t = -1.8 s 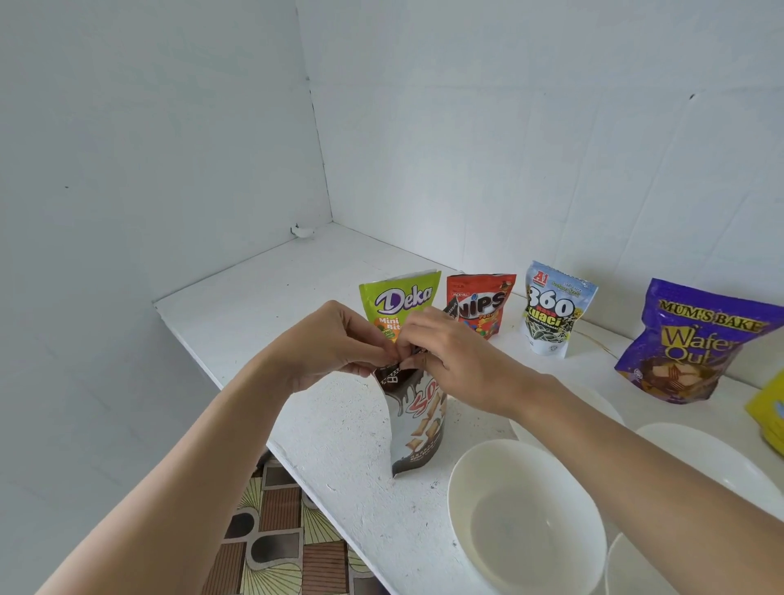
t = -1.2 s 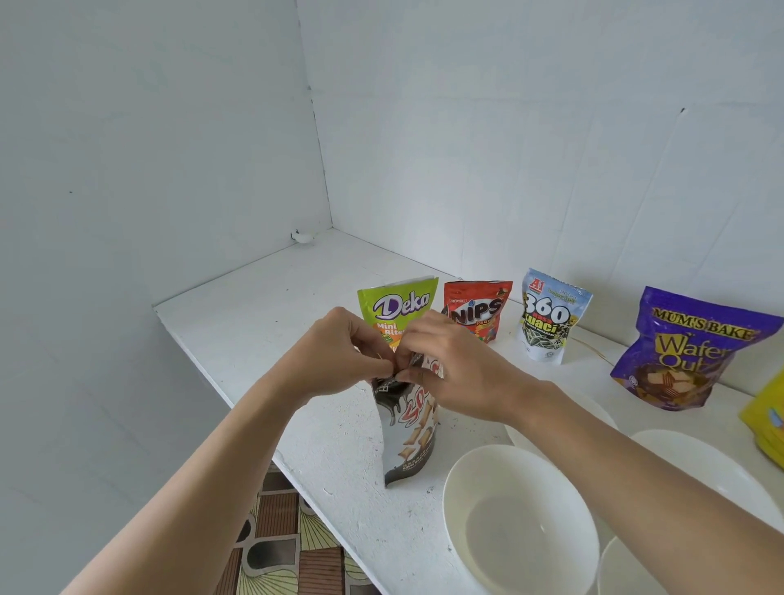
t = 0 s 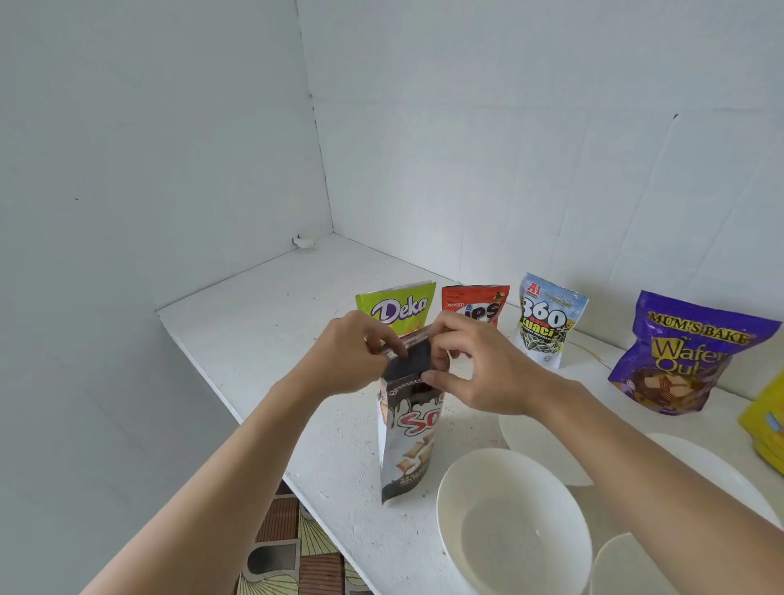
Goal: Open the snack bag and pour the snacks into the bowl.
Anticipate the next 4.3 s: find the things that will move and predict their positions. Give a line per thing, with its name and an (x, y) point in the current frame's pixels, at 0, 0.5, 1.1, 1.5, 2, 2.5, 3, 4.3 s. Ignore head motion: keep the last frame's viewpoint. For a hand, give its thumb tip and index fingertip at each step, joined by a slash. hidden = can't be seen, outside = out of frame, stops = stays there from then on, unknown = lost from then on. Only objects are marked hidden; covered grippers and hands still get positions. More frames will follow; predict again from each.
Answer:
white and brown Soomi snack bag: (410, 423) (422, 422) (425, 423) (416, 430) (417, 432) (413, 426) (399, 406) (437, 359)
left hand: (380, 357)/(408, 357) (376, 344)/(401, 343) (384, 358)/(418, 348) (393, 357)/(422, 344) (384, 359)/(418, 346) (377, 356)/(409, 345) (377, 325)/(411, 323) (371, 345)/(379, 328)
right hand: (419, 376)/(440, 373) (429, 341)/(443, 369) (438, 344)/(448, 367) (421, 364)/(428, 381) (421, 404)/(425, 390) (413, 408)/(421, 396) (401, 349)/(410, 343) (507, 296)/(501, 307)

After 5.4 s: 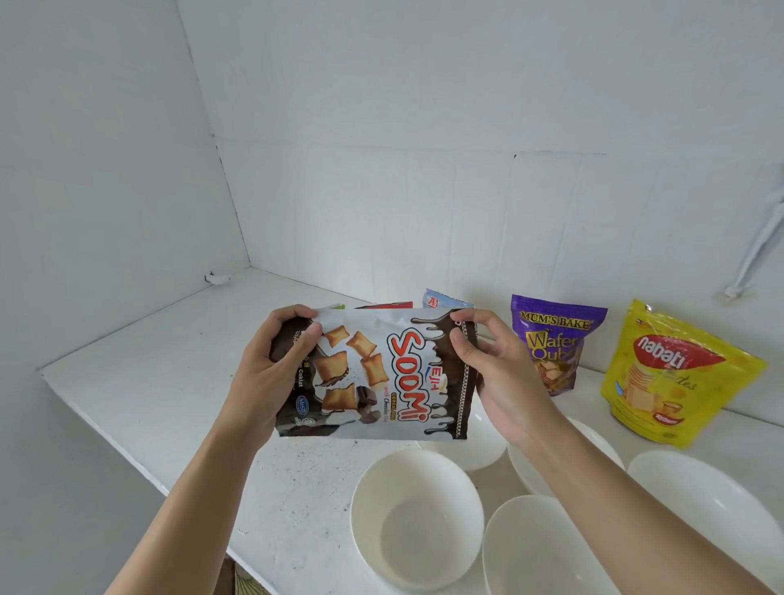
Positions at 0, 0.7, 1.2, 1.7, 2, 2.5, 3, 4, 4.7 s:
white and brown Soomi snack bag: (374, 373) (355, 384) (337, 409) (328, 403) (321, 377) (327, 401) (322, 361) (333, 348) (339, 374)
left hand: (313, 322)/(315, 317) (305, 324)/(304, 315) (291, 344)/(291, 335) (283, 333)/(284, 322) (285, 293)/(285, 281) (295, 315)/(297, 301) (306, 264)/(314, 253) (334, 273)/(344, 213) (338, 296)/(354, 282)
right hand: (452, 336)/(453, 321) (428, 372)/(438, 342) (412, 407)/(425, 372) (406, 406)/(421, 372) (413, 385)/(428, 349) (412, 412)/(430, 377) (419, 392)/(437, 354) (430, 388)/(449, 359) (435, 408)/(452, 376)

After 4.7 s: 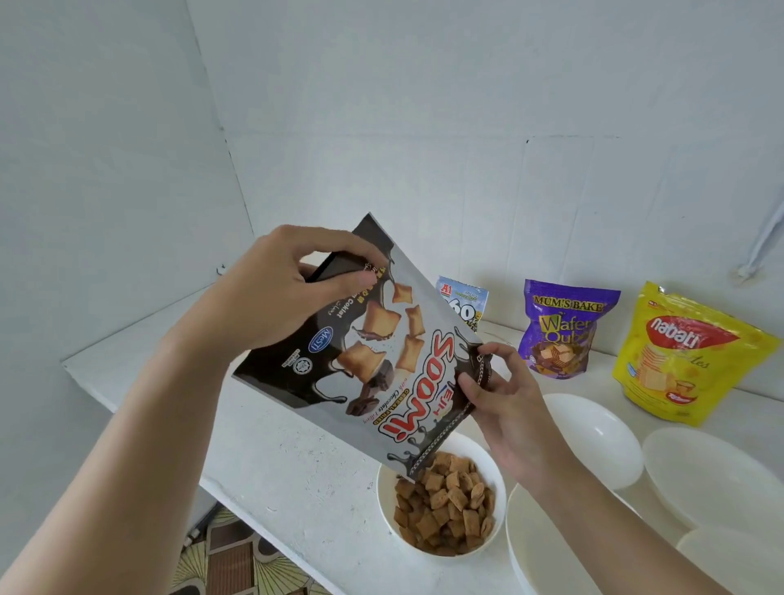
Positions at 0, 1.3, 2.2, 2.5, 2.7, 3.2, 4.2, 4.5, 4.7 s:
white and brown Soomi snack bag: (370, 352) (381, 355) (385, 385) (396, 404) (401, 411) (459, 343) outside outside outside
left hand: (371, 275)/(386, 261) (349, 320)/(350, 287) (335, 357)/(311, 348) (352, 393)/(333, 369) (385, 390)/(372, 377) (428, 387)/(447, 330) outside outside outside
right hand: (461, 384)/(475, 355) (417, 442)/(466, 347) (458, 385)/(449, 361) (461, 379)/(453, 365) (456, 361)/(454, 350) (454, 321)/(460, 281) outside/(86, 578) outside outside

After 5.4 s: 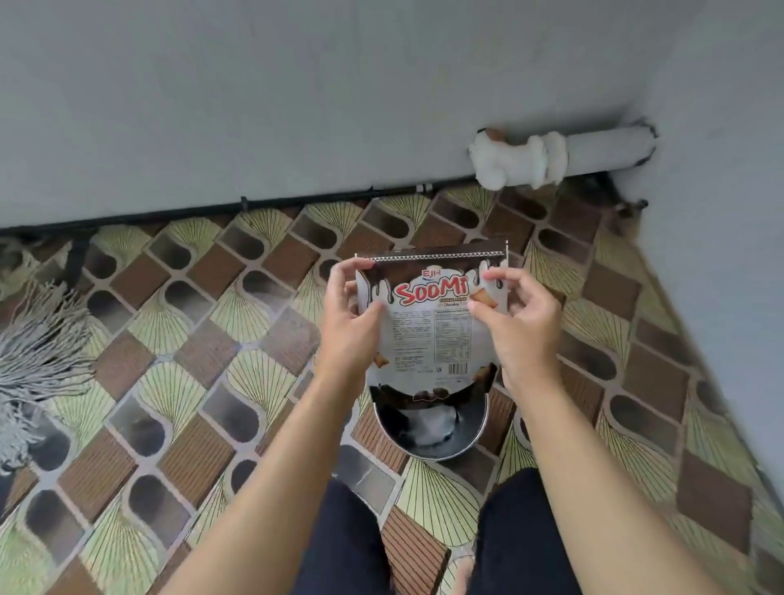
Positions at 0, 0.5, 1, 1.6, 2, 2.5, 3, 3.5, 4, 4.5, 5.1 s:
white and brown Soomi snack bag: (431, 325) (424, 382) (431, 396) (431, 396) (431, 396) hidden hidden hidden hidden hidden hidden
left hand: (383, 303)/(377, 268) (400, 350)/(398, 345) (396, 255)/(401, 260) unknown
right hand: (467, 303)/(485, 277) (450, 359)/(454, 353) (456, 281)/(464, 253) unknown

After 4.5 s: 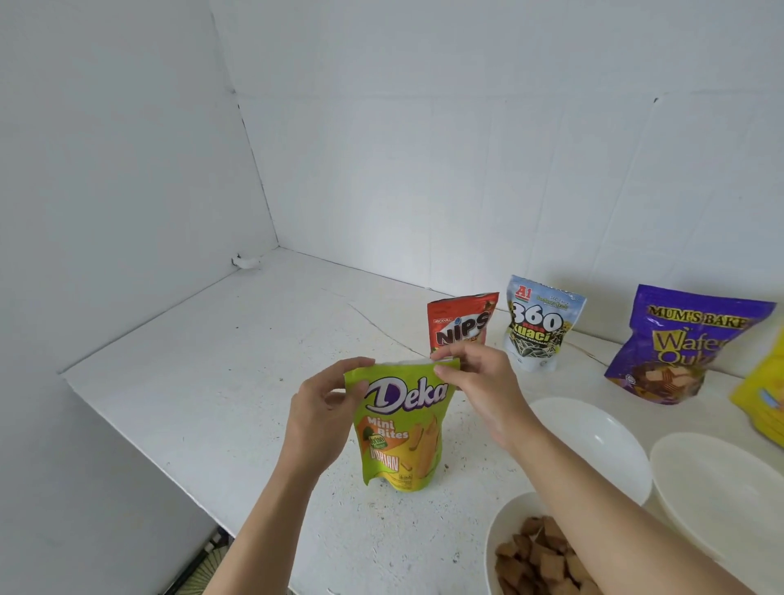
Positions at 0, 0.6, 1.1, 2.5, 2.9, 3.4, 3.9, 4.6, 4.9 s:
green Deka snack bag: (402, 423) (399, 435) (393, 439) (395, 437) stops
left hand: (360, 380)/(373, 365) (365, 390)/(371, 375) (359, 395)/(361, 394) (366, 395)/(374, 398) (374, 400)/(379, 395) (379, 398)/(383, 396) (370, 402)/(372, 399) (384, 400)/(395, 397) (392, 395)/(398, 394)
right hand: (435, 370)/(430, 357) (388, 373)/(380, 364) (368, 384)/(364, 376) (376, 401)/(383, 399) (376, 403)/(381, 399) (382, 403)/(385, 398) (374, 405)/(381, 400) (383, 408)/(401, 391) (382, 411)/(404, 400)

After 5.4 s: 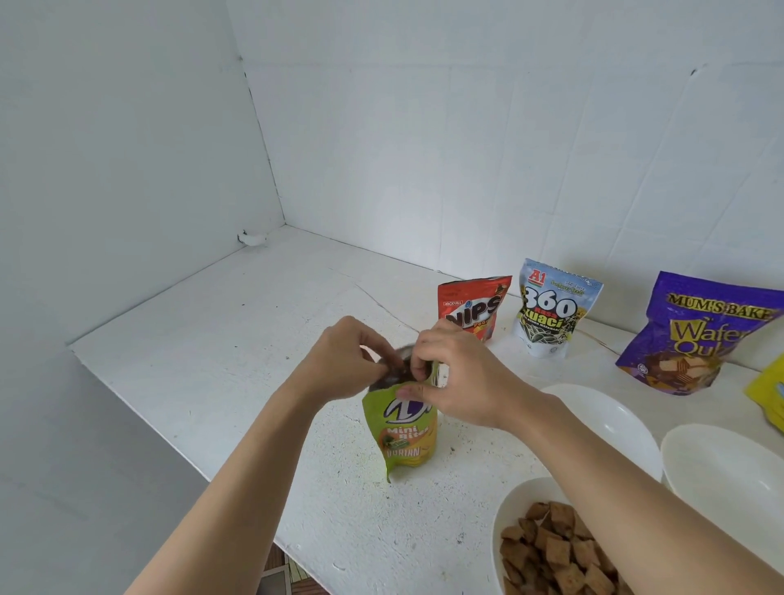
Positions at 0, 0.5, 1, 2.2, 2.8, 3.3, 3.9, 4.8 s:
green Deka snack bag: (404, 417) (399, 406) (414, 410) (414, 399) (417, 392) stops
left hand: (387, 368)/(401, 370) (377, 355)/(404, 342) (377, 347)/(390, 353) (401, 369)/(402, 360) (423, 406)/(401, 359) (444, 417)/(416, 405) (442, 410)/(413, 346) (387, 353)/(385, 359)
right hand: (394, 394)/(421, 384) (397, 390)/(421, 380) (424, 378)/(437, 372) (419, 402)/(415, 385) (407, 368)/(398, 349) (424, 358)/(422, 346) (405, 359)/(410, 346) (441, 380)/(440, 366)

